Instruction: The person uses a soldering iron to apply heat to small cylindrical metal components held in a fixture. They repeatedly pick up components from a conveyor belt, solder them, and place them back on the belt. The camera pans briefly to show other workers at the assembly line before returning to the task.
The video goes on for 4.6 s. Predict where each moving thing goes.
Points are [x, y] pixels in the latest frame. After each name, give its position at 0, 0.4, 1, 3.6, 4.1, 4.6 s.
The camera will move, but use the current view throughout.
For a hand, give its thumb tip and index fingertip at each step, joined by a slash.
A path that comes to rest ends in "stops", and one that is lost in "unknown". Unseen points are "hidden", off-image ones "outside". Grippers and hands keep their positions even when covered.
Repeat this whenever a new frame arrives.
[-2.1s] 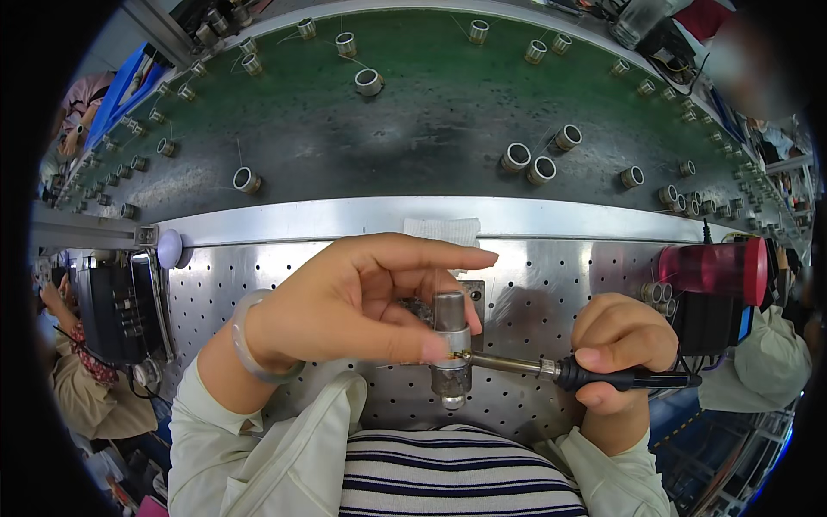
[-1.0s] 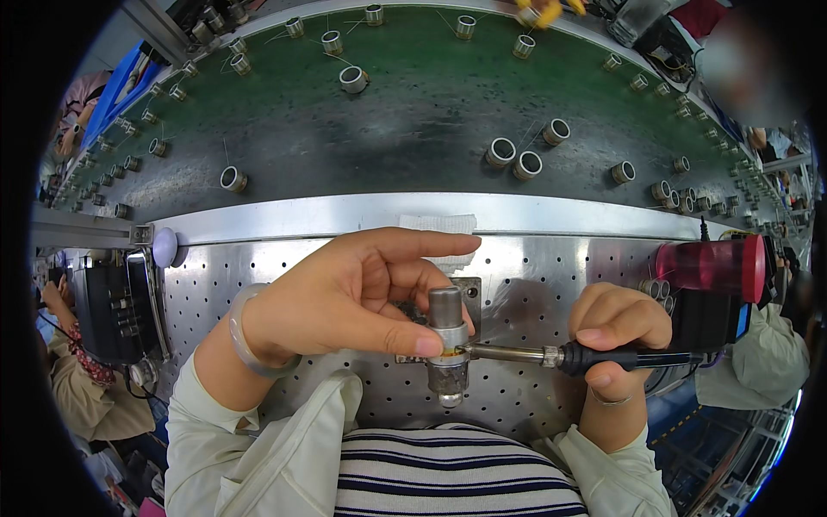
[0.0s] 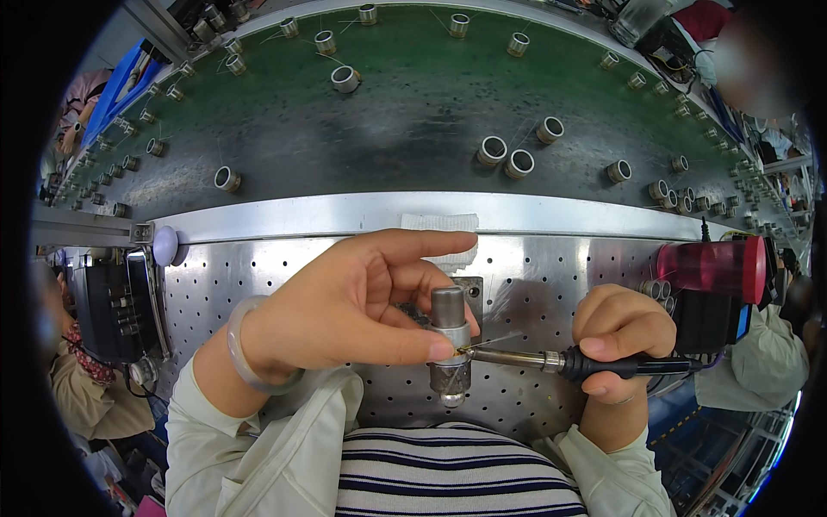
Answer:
black-handled soldering iron: [580, 363] [626, 333] [615, 320] hidden hidden hidden
small metal cylinder with wires: [451, 340] [450, 267] hidden hidden hidden hidden
left hand: [448, 354]/[471, 245] [444, 278]/[467, 180] [238, 111]/[221, 79] [370, 276]/[386, 213] [489, 260]/[483, 207] [514, 297]/[528, 259]
right hand: [567, 389]/[588, 348] [640, 347]/[640, 314] [630, 325]/[624, 298] unknown

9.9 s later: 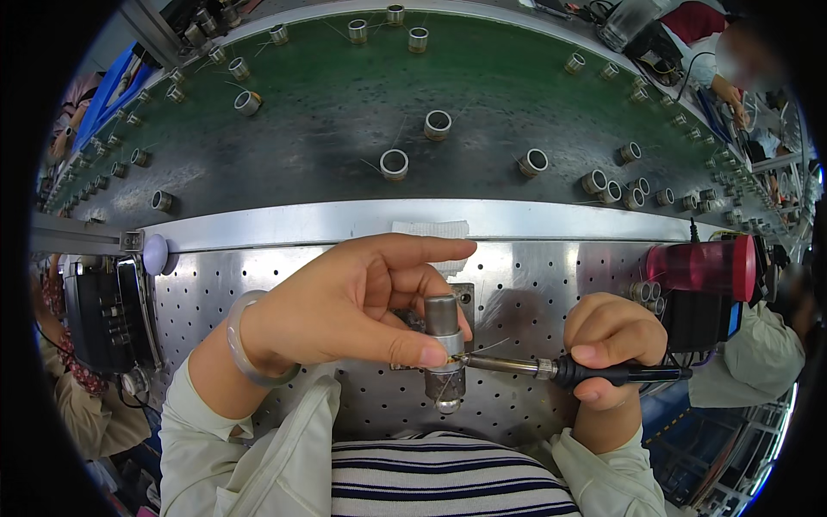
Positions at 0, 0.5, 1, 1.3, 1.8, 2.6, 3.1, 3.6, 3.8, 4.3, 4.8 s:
black-handled soldering iron: [575, 371] [590, 363] [628, 331] [607, 321] [601, 326] [597, 321] [602, 329] [592, 360] [586, 372] stops
small metal cylinder with wires: [446, 349] [458, 345] [249, 119] [153, 136] stops
small metal cylinder with wires: [247, 102] [247, 102] [247, 102] [247, 102] [230, 107] [170, 129] stops
small metal cylinder with wires: [437, 124] [437, 124] [437, 124] [437, 124] [437, 124] [432, 173] [456, 312] [448, 340] [441, 348] [444, 351] [449, 348]
left hand: [437, 362]/[468, 253] [456, 358]/[484, 252] [252, 127]/[255, 100] [165, 132]/[154, 120] [229, 116]/[232, 107] [433, 193]/[442, 162] [456, 342]/[483, 300] [437, 346]/[475, 285] [430, 356]/[471, 296] [429, 369]/[447, 341] [432, 381]/[428, 357]
right hand: [561, 394]/[580, 358] [584, 379]/[598, 343] [645, 334]/[636, 305] [614, 323]/[612, 298] [610, 326]/[611, 302] [605, 319]/[605, 298] [628, 333]/[615, 311] [595, 368]/[595, 335] [581, 380]/[591, 349] [572, 388]/[587, 353] [568, 398]/[588, 360]

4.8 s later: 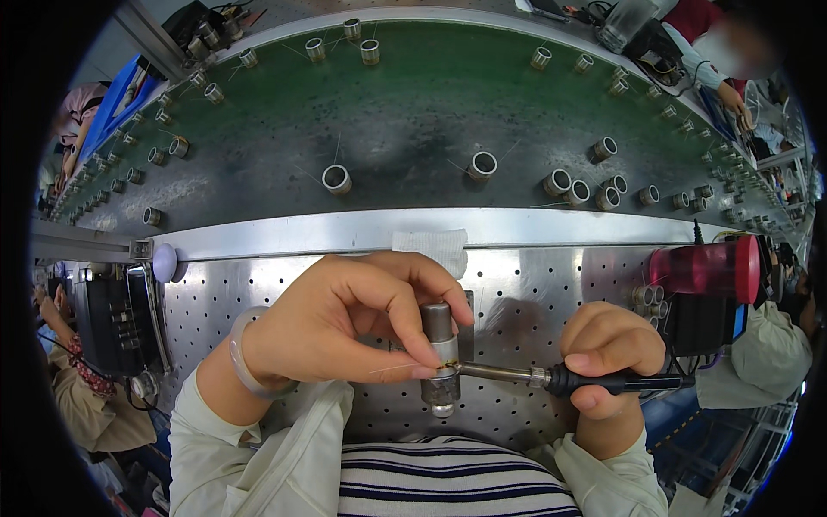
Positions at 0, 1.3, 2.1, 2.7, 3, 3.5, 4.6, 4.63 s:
black-handled soldering iron: [570, 380] [573, 374] [583, 362] [590, 362] [595, 363] [599, 363] [631, 320] [630, 320]
small metal cylinder with wires: [442, 353] [451, 353] [462, 349] [474, 346] [480, 345] [489, 344] hidden hidden
left hand: [427, 382]/[422, 361] [437, 361]/[483, 284] [447, 363]/[475, 267] [460, 361]/[489, 261] [469, 360]/[496, 260] [478, 357]/[498, 259] [252, 108]/[235, 83] [281, 98]/[263, 65]
right hand: [556, 399]/[574, 363] [560, 395]/[578, 360] [579, 381]/[589, 342] [582, 383]/[595, 347] [584, 385]/[601, 347] [586, 386]/[605, 348] [635, 325]/[638, 301] [634, 324]/[639, 301]

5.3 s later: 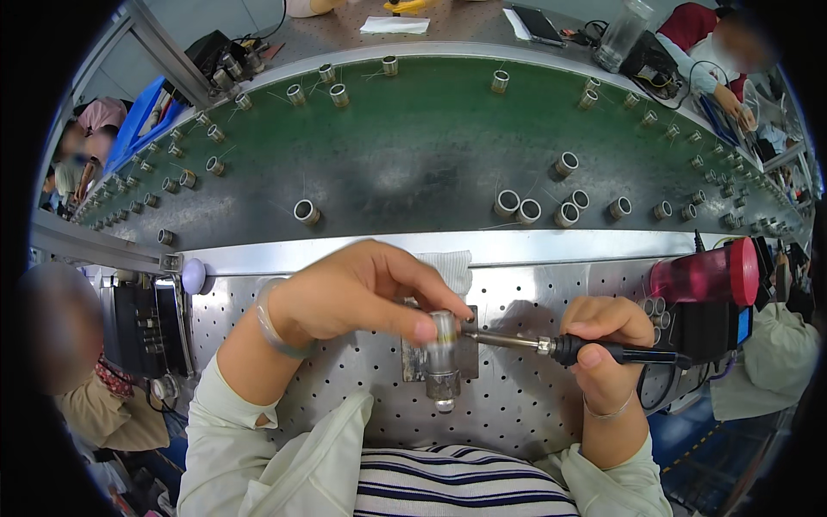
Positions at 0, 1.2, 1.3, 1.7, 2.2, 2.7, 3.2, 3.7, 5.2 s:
black-handled soldering iron: [572, 349] [566, 373] [567, 374] [569, 373] [583, 365] [581, 365] [585, 364] [584, 367] [608, 328]
small metal cylinder with wires: [439, 330] [452, 351] [452, 351] [453, 352] [458, 353] [463, 352] [469, 350] [473, 351] hidden
left hand: [432, 334]/[461, 305] [438, 377]/[434, 353] [439, 375]/[437, 354] [439, 357]/[479, 301] [454, 372]/[487, 284] [452, 362]/[484, 282] [461, 358]/[494, 278] [462, 362]/[492, 277] [267, 146]/[250, 114]
right hand: [576, 355]/[581, 332] [556, 392]/[571, 357] [555, 394]/[570, 359] [555, 395]/[571, 359] [575, 380]/[587, 348] [574, 380]/[581, 347] [578, 380]/[587, 346] [572, 388]/[586, 355] [611, 330]/[616, 311]

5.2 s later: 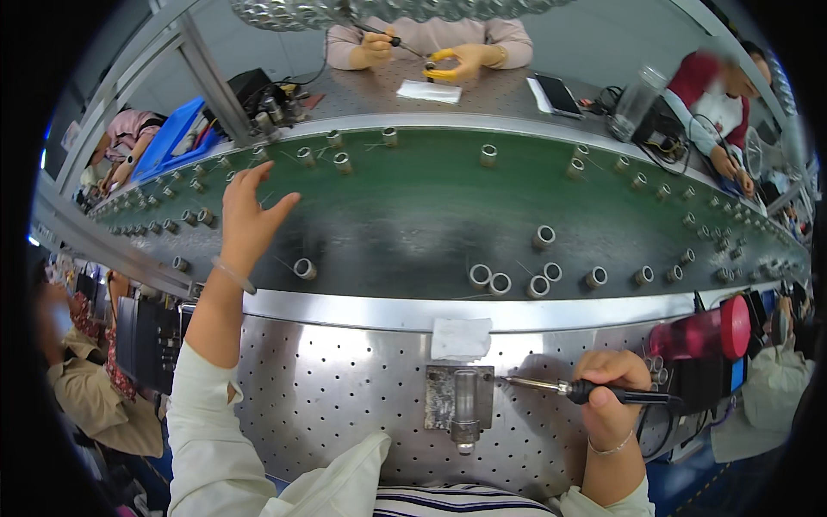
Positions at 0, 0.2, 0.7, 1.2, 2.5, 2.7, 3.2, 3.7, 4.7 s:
black-handled soldering iron: [585, 392] [595, 387] [590, 398] [572, 420] [569, 425] [569, 425] [573, 421] [574, 425] [586, 415]
small metal cylinder with wires: [479, 275] [479, 275] [465, 357] [472, 400] [483, 398] [484, 398] [486, 398] [487, 400] [491, 403]
left hand: [289, 199]/[274, 166] [445, 276]/[458, 237] [453, 361]/[468, 342] [462, 410]/[482, 364] [466, 423]/[468, 407] [468, 424]/[470, 407] [470, 424]/[474, 406] [477, 416]/[506, 348] [479, 416]/[506, 345]
right hand: [587, 393]/[595, 376] [595, 388]/[600, 372] [590, 403]/[599, 382] [570, 426]/[579, 405] [557, 446]/[573, 414] [559, 444]/[575, 413] [564, 439]/[578, 409] [563, 441]/[578, 413] [581, 433]/[592, 402]

